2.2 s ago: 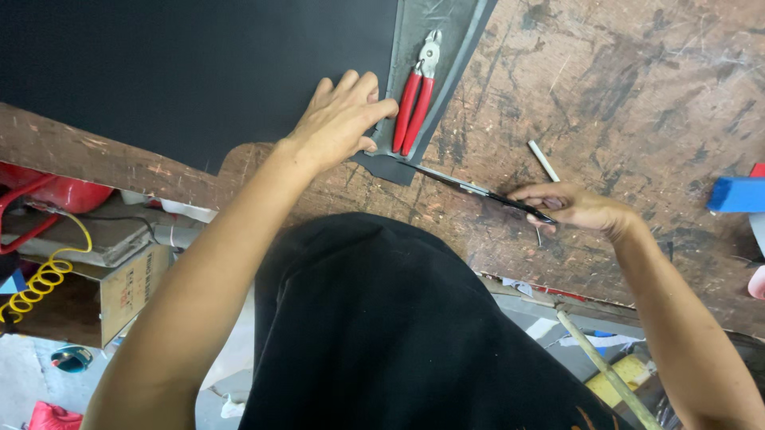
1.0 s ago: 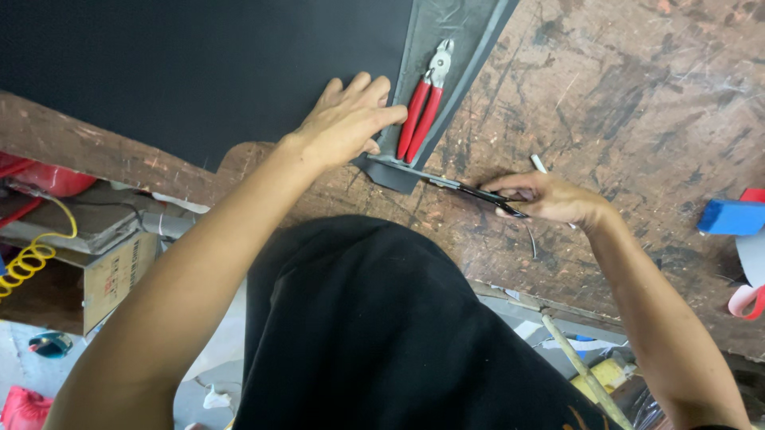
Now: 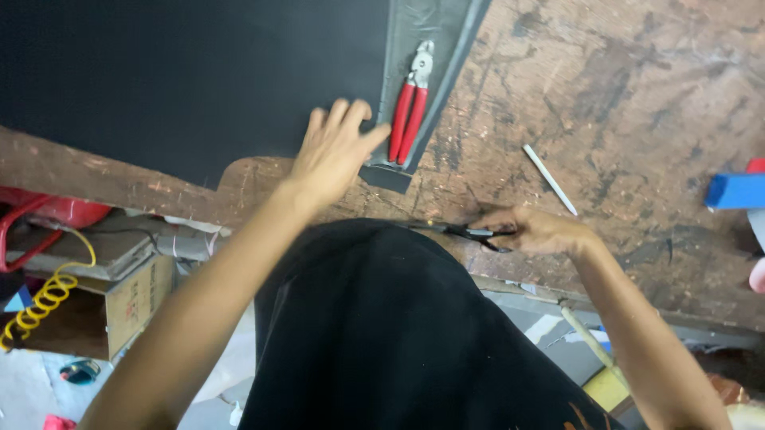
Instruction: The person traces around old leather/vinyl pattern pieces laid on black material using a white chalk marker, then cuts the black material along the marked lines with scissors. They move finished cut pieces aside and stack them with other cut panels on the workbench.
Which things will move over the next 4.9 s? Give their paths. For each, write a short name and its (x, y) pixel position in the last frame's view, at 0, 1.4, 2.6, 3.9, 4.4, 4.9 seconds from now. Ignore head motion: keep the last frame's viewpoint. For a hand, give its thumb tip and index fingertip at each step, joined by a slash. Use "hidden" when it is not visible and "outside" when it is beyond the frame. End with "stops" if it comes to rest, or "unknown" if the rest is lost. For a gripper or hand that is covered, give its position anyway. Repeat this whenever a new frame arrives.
black-handled scissors: (445, 228) (413, 237) (371, 238) (393, 208) (406, 186) (410, 177)
left hand: (358, 157)/(386, 128) (324, 174)/(357, 157) (369, 166)/(420, 118) (370, 163)/(424, 111) stops
right hand: (489, 247)/(466, 227) (405, 284)/(395, 270) (348, 280)/(352, 260) (369, 252)/(370, 234) (381, 236)/(383, 218) (388, 224)/(390, 208)

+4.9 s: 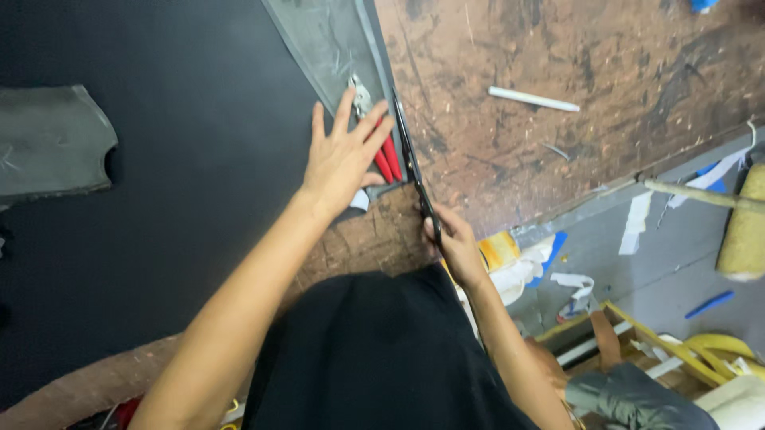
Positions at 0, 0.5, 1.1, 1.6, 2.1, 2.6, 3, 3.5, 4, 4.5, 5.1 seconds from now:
black-handled scissors: (416, 174) (411, 154) (409, 132) (400, 102) (395, 81) (390, 62) (386, 46) (381, 23) outside outside outside
left hand: (379, 187)/(388, 120) (358, 34)/outside (364, 37)/(349, 1) (362, 28)/outside (363, 32)/outside (358, 26)/outside outside outside outside outside outside
right hand: (425, 223)/(418, 209) (423, 209)/(414, 194) (418, 186)/(411, 172) (412, 159)/(405, 147) (407, 141)/(401, 128) (405, 123)/(398, 113) (399, 106)/(393, 96) (397, 85)/(390, 76) (387, 59)/(381, 53) (377, 25)/(373, 24) outside

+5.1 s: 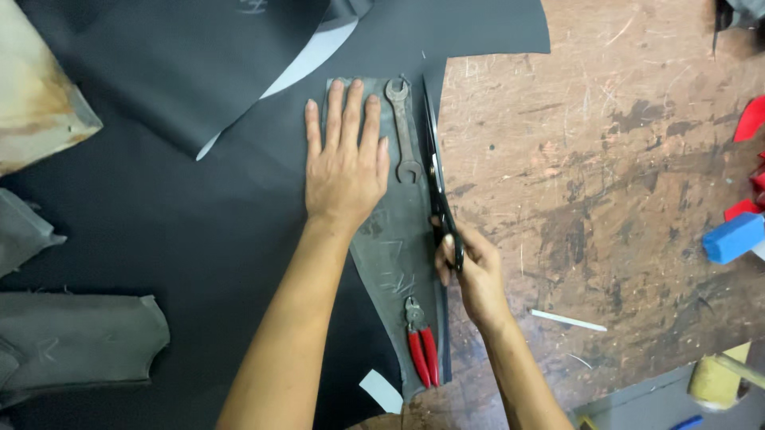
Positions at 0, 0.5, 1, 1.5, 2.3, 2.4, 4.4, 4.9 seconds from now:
black-handled scissors: (438, 176) (436, 156) (496, 112) (504, 63) (470, 53) (470, 53) (463, 44) (534, 268)
right hand: (444, 240)/(434, 222) (444, 222)/(433, 206) (540, 154)/(515, 148) (583, 75)/(550, 68) (540, 58)/(509, 57) (540, 60)/(509, 59) (537, 49)/(504, 50) (573, 294)/(576, 307)

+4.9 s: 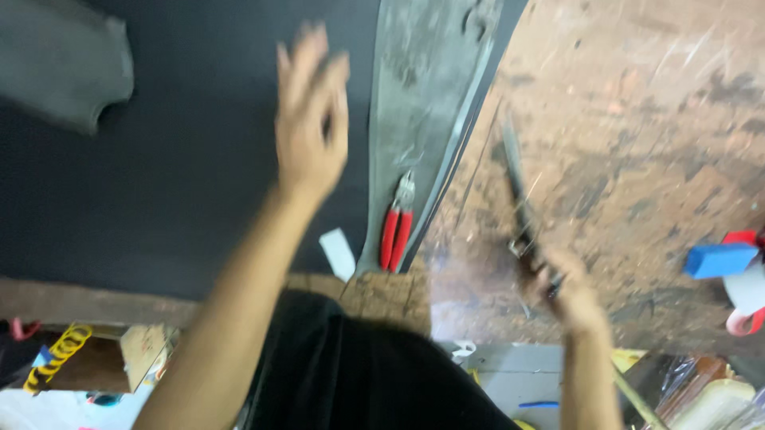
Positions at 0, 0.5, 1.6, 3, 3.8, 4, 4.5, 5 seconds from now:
black-handled scissors: (524, 213) (387, 328) (337, 306) (341, 284) (355, 271) (362, 268) (364, 241) (364, 223)
left hand: (336, 96)/(342, 70) (339, 283)/(343, 260) (320, 282)/(329, 277) (317, 281)/(327, 277) (316, 279)/(329, 275) (313, 279)/(329, 274) (307, 279)/(327, 275) (297, 282)/(315, 277)
right hand: (546, 250)/(542, 262) (403, 378)/(394, 359) (322, 357)/(328, 330) (326, 336)/(330, 311) (349, 325)/(350, 299) (356, 317)/(359, 291) (361, 297)/(362, 270) (360, 280)/(359, 258)

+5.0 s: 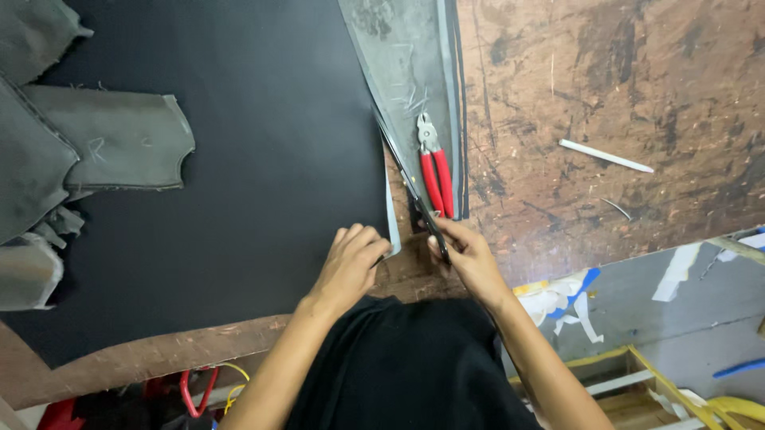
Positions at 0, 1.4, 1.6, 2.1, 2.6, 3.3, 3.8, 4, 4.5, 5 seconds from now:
black-handled scissors: (412, 186) (392, 162) (392, 163) (375, 136) (356, 101) (330, 61) (307, 7) outside outside outside
large black vinyl sheet: (263, 167) (265, 160) (264, 155) (264, 153) (252, 129) (231, 106) (216, 90) (214, 83) (218, 71) (218, 69)
left hand: (374, 261)/(388, 249) (335, 264)/(345, 252) (330, 262)/(342, 252) (320, 268)/(329, 255) (285, 266)/(294, 253) (228, 263)/(232, 251) (200, 272)/(206, 259) (198, 270)/(204, 260) (200, 257)/(203, 253) (204, 250)/(204, 247)
right hand: (431, 239)/(422, 222) (407, 225)/(403, 209) (408, 227)/(404, 210) (390, 197)/(383, 184) (368, 163)/(364, 155) (339, 131)/(337, 122) (311, 81)/(307, 83) (299, 70)/(298, 68) (277, 38)/(279, 36) (281, 12)/(281, 13)

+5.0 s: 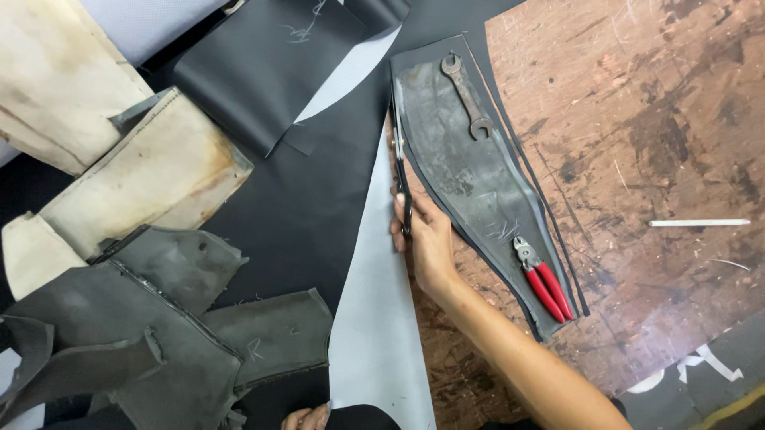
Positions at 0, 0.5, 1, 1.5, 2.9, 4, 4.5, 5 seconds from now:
black-handled scissors: (399, 153) (406, 157) (509, 314) (744, 334) outside stops
red-handled pliers: (541, 279) (541, 279) (541, 279) (541, 279) (399, 358) (443, 378) stops
long gray leather pattern piece: (469, 179) (469, 179) (469, 179) (469, 179) (505, 214) outside stops
tapered black vinyl panel: hidden hidden hidden hidden hidden (563, 248) (650, 410) (564, 214)
left hand: (326, 402)/(325, 398) (324, 397)/(323, 393) (248, 404)/(212, 394) (530, 349)/(538, 336) (419, 376)/(395, 366) (611, 343)/(620, 319) outside (522, 241)/(511, 215)
right hand: (399, 200)/(390, 195) (395, 192)/(387, 188) (514, 323)/(500, 296) (659, 297)/(665, 276) (533, 238)/(534, 227) (693, 225)/(640, 200) (680, 387)/(682, 383) (656, 306)/(647, 293)

